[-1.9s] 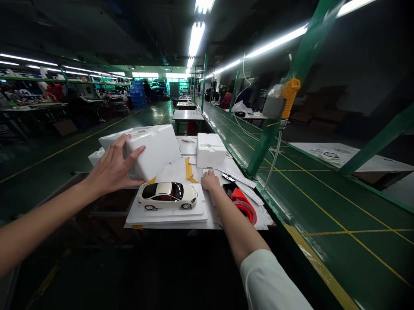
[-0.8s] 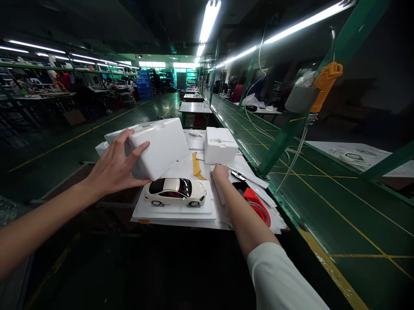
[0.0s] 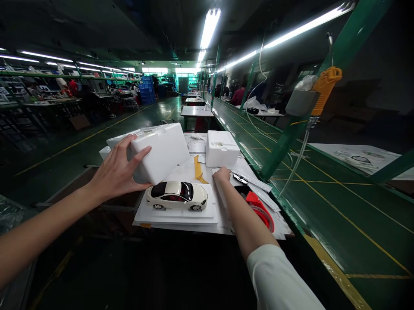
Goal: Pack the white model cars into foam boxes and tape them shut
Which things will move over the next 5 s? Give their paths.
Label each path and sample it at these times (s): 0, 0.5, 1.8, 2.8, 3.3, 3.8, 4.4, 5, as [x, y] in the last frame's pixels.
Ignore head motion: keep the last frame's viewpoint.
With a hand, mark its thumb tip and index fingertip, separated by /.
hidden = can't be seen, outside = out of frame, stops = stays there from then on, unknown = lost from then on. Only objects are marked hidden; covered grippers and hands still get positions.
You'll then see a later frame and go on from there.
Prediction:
white foam box lid: [160, 152] [160, 152] [161, 151] [165, 154] [162, 162] [177, 171] [173, 192] [173, 194]
left hand: [151, 179]/[152, 146] [151, 179]/[153, 147] [152, 179]/[153, 147] [159, 182]/[160, 152] [204, 203]/[222, 195] [177, 214]/[155, 184] [143, 206]/[140, 199] [141, 208]/[136, 197]
right hand: [214, 173]/[219, 172] [216, 172]/[220, 172] [216, 171]/[219, 170] [208, 149]/[207, 155] unknown

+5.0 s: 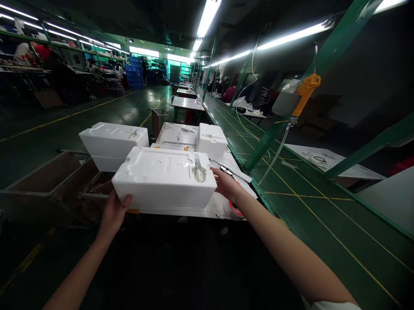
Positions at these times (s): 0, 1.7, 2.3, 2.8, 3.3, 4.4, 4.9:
red tape dispenser: [235, 208] hidden [279, 250] [266, 246] [235, 264] [249, 201] [243, 201]
flat white foam strip: hidden [236, 191] [215, 174] [220, 185] stops
left hand: [130, 193]/[124, 184] [232, 196]/[239, 197] [231, 190]/[231, 179] [235, 213]/[243, 226] [203, 231]/[202, 233] unknown

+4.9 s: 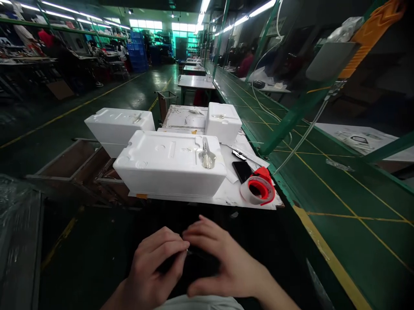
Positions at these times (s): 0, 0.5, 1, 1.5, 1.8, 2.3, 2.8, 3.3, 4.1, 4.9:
white foam box lid: [171, 164] [171, 164] [171, 164] [171, 164] [171, 164] [171, 164] [173, 164] [164, 178] [176, 159] [176, 159]
red tape dispenser: [259, 188] [259, 188] [259, 188] [259, 188] [259, 188] [259, 188] [259, 188] [259, 188] [259, 186] [217, 237]
strip of clear tape: [193, 251] [174, 220] [173, 209] [171, 197] [170, 195] [169, 193] hidden hidden hidden hidden
left hand: [178, 248]/[191, 251] [155, 222]/[152, 205] [155, 212]/[155, 213] [152, 195]/[148, 193] [152, 194]/[144, 196] [167, 196]/[170, 192] [126, 162]/[131, 163] [122, 191]/[119, 208] [206, 187]/[207, 193] [202, 217]/[205, 221]
right hand: [196, 282]/[188, 240] [186, 227]/[190, 224] [192, 209]/[189, 208] [189, 196]/[194, 196] [189, 194]/[196, 195] [173, 202]/[170, 195] [202, 208]/[200, 205] [199, 259]/[196, 200] [263, 192]/[264, 180] [228, 252]/[211, 236]

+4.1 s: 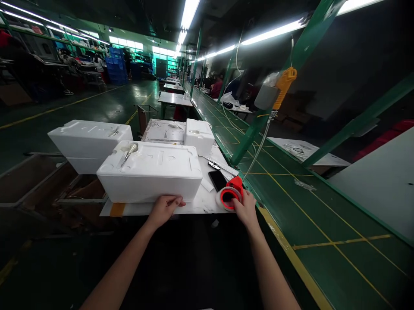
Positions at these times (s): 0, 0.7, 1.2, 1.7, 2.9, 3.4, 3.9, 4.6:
red tape dispenser: [231, 194] [194, 248] [220, 233] [234, 197] [228, 198] stops
strip of clear tape: hidden hidden [191, 229] hidden [162, 233] [161, 224] [158, 221] [155, 210]
left hand: [184, 199]/[186, 205] [179, 229]/[183, 233] [172, 236]/[177, 233] unknown
right hand: [234, 199]/[235, 188] [205, 261]/[188, 247] [229, 247]/[212, 232] [237, 189]/[236, 189] [175, 243]/[177, 239] [177, 227]/[178, 230] [176, 221]/[175, 223] [173, 212]/[173, 215]

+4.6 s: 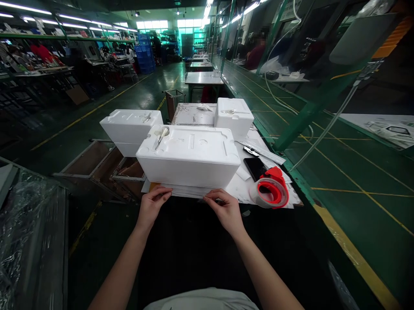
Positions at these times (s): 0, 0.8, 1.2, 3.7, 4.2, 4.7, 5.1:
white foam box lid: [189, 157] [189, 157] [189, 157] outside outside hidden hidden
left hand: [173, 192]/[172, 189] [171, 184]/[161, 192] [168, 182]/[157, 193] outside/[347, 261] [315, 285]/[323, 268] [120, 227]/[126, 227] [153, 145]/[147, 135]
right hand: [205, 196]/[205, 199] [206, 187]/[209, 194] [207, 187]/[214, 198] unknown

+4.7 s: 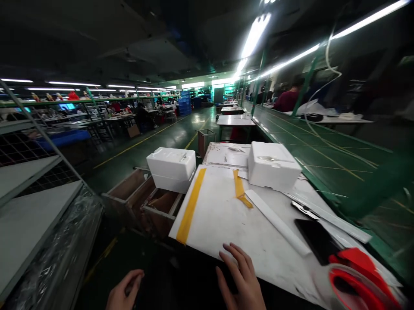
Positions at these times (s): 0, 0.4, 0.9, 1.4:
left hand: [139, 273]/[144, 275] [186, 183]/[182, 173] [189, 167]/[185, 162] [190, 167]/[185, 162]
right hand: [221, 266]/[216, 253] [213, 245]/[209, 235] stops

